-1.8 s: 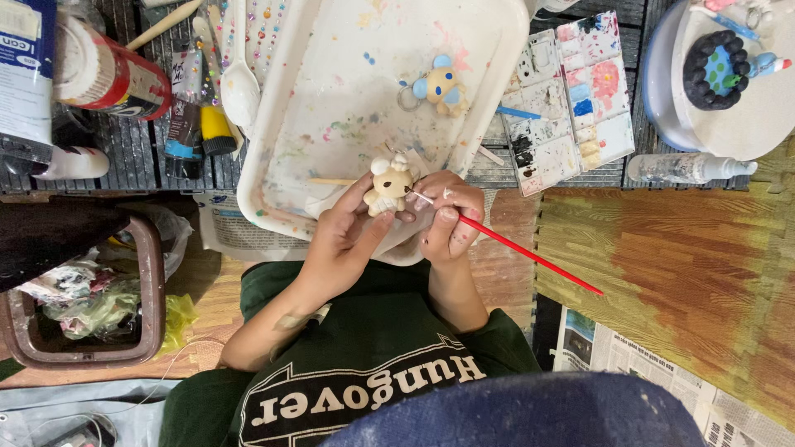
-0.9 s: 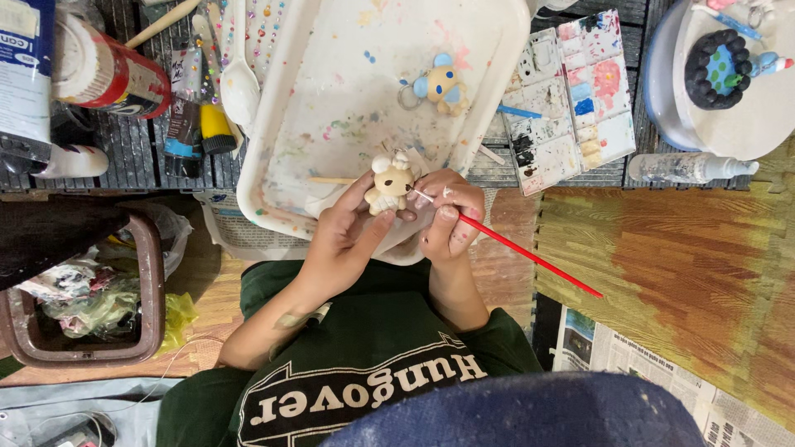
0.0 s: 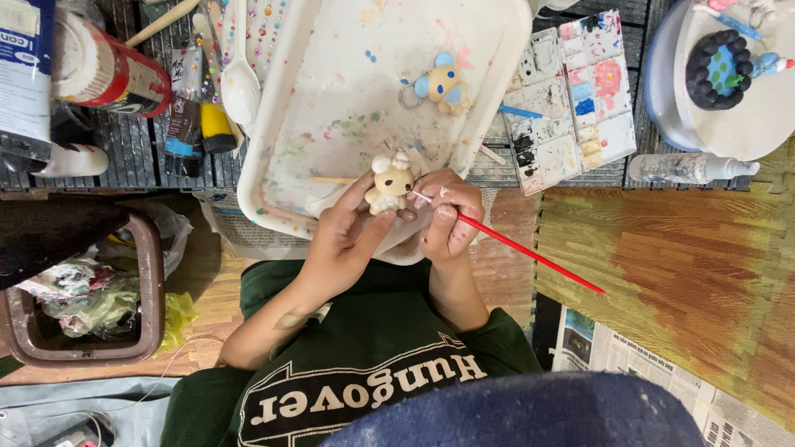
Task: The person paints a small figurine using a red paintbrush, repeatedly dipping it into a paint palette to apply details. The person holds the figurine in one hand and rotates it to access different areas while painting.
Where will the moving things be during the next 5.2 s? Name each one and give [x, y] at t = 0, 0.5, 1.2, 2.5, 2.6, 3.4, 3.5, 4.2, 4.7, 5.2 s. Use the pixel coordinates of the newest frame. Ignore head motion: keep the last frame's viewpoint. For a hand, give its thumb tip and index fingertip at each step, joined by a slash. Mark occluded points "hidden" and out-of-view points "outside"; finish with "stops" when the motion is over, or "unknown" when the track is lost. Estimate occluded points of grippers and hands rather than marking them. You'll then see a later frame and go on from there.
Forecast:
cream animal figurine with white ears: [390, 185] [390, 185] [390, 186] [390, 185] [390, 185] [391, 186] [390, 187] [375, 202] stops
red paintbrush: [507, 241] [509, 240] [511, 238] [512, 237] [512, 237] [517, 223] [519, 213] [509, 242] [502, 239] [499, 240]
left hand: [390, 217]/[388, 167] [391, 218]/[388, 169] [391, 218]/[388, 170] [392, 217]/[388, 166] [391, 217]/[388, 166] [390, 220]/[385, 168] [386, 219]/[378, 164] [363, 203]/[369, 178] stops
right hand: [443, 208]/[440, 196] [445, 208]/[440, 195] [450, 210]/[443, 198] [449, 207]/[442, 198] [450, 207]/[443, 198] [463, 206]/[453, 194] [475, 200]/[463, 188] [447, 228]/[440, 216] [437, 226]/[428, 212] [433, 225]/[426, 212]

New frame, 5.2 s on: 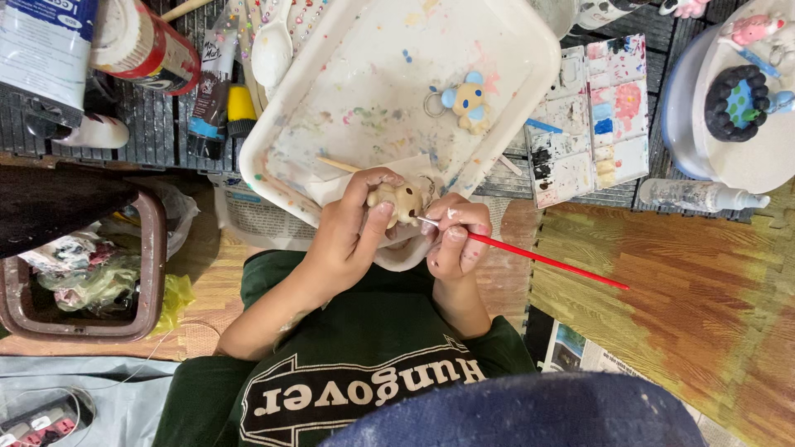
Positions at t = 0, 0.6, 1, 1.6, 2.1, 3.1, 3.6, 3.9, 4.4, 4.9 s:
cream animal figurine with white ears: [397, 202] [397, 201] [398, 202] [397, 202] [397, 201] [397, 202] [401, 185] stops
red paintbrush: [520, 252] [521, 250] [522, 249] [521, 249] [522, 248] [523, 246] [500, 257] [514, 245] [513, 233] [511, 237]
right hand: [456, 231]/[449, 217] [456, 231]/[448, 215] [459, 231]/[450, 215] [456, 230]/[449, 215] [457, 230]/[449, 215] [463, 227]/[453, 213] [460, 219]/[471, 213] [453, 218]/[465, 212] [450, 208]/[462, 203] [448, 207]/[459, 204]

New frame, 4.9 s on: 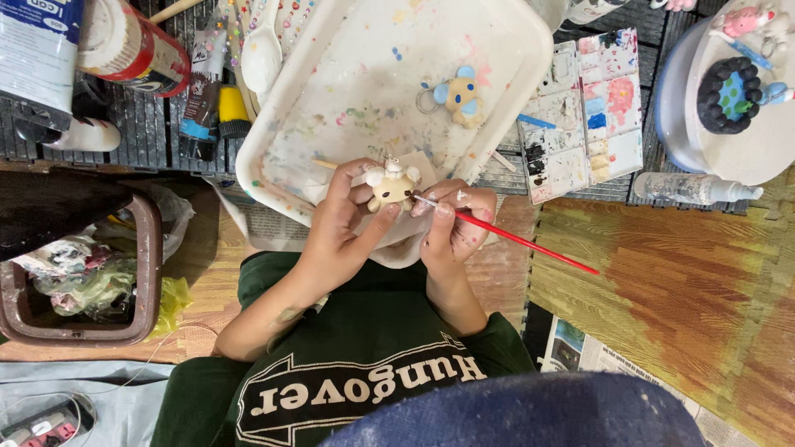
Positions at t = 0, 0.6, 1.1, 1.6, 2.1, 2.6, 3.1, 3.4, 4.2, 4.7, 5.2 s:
cream animal figurine with white ears: [393, 187] [393, 186] [391, 187] [391, 187] [388, 185] [382, 180] [380, 183] [379, 184] [358, 178] [392, 192] [390, 190]
red paintbrush: [504, 233] [506, 234] [505, 235] [505, 234] [506, 237] [496, 231] [501, 229] [499, 225] [625, 233] [612, 205] [620, 206]
left hand: [394, 210]/[380, 167] [395, 211]/[379, 166] [394, 211]/[380, 167] [394, 211]/[378, 168] [388, 207]/[378, 167] [385, 206]/[382, 155] [387, 205]/[376, 161] [390, 207]/[379, 167] [368, 206]/[352, 151] [395, 218]/[393, 165] [395, 218]/[391, 166]
right hand: [442, 205]/[453, 202] [443, 204]/[453, 201] [443, 205]/[451, 200] [443, 205]/[451, 199] [457, 209]/[465, 204] [464, 190]/[477, 183] [453, 192]/[464, 186] [441, 197]/[451, 187] [594, 193]/[597, 198] [574, 180]/[575, 182] [582, 185]/[578, 189]

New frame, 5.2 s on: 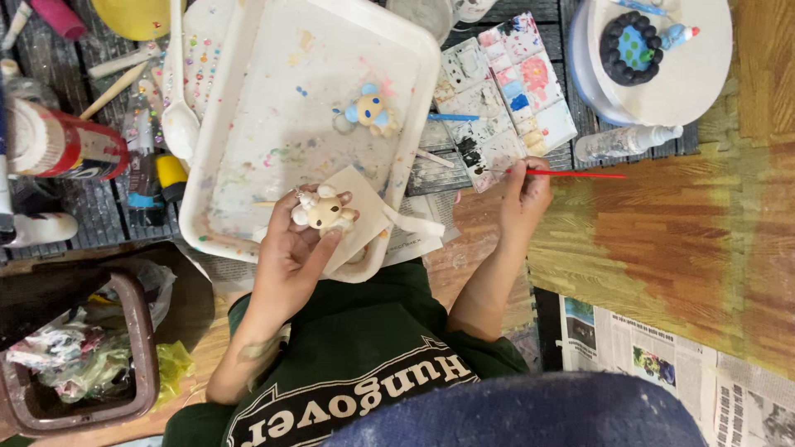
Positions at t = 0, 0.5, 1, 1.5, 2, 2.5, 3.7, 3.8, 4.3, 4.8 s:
red paintbrush: [559, 174] [481, 224] [448, 241] [448, 236] stops
right hand: [519, 163]/[518, 168] [445, 203]/[453, 205] [399, 227]/[395, 216] [400, 221]/[393, 214] [396, 221]/[389, 212] [394, 221]/[387, 213] [405, 220]/[396, 214] [402, 219]/[395, 213] stops

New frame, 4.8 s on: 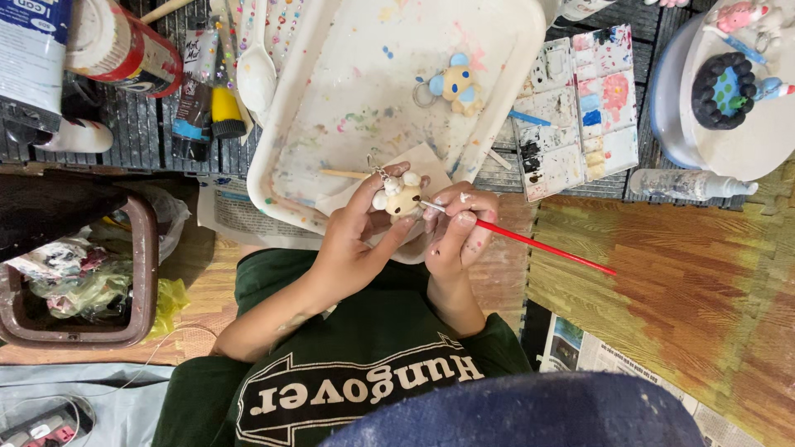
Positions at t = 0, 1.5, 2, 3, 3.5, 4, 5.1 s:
red paintbrush: [517, 237] [519, 232] [518, 236] [508, 254] stops
left hand: [408, 221]/[403, 164] [408, 222]/[395, 162] [405, 221]/[397, 169] [404, 229]/[387, 157] [404, 228]/[396, 165] [406, 229]/[389, 159] [404, 231]/[387, 159]
right hand: [466, 216]/[456, 206] [478, 214]/[466, 203] [475, 217]/[464, 207] [452, 232]/[445, 219] [448, 230]/[442, 217] stops

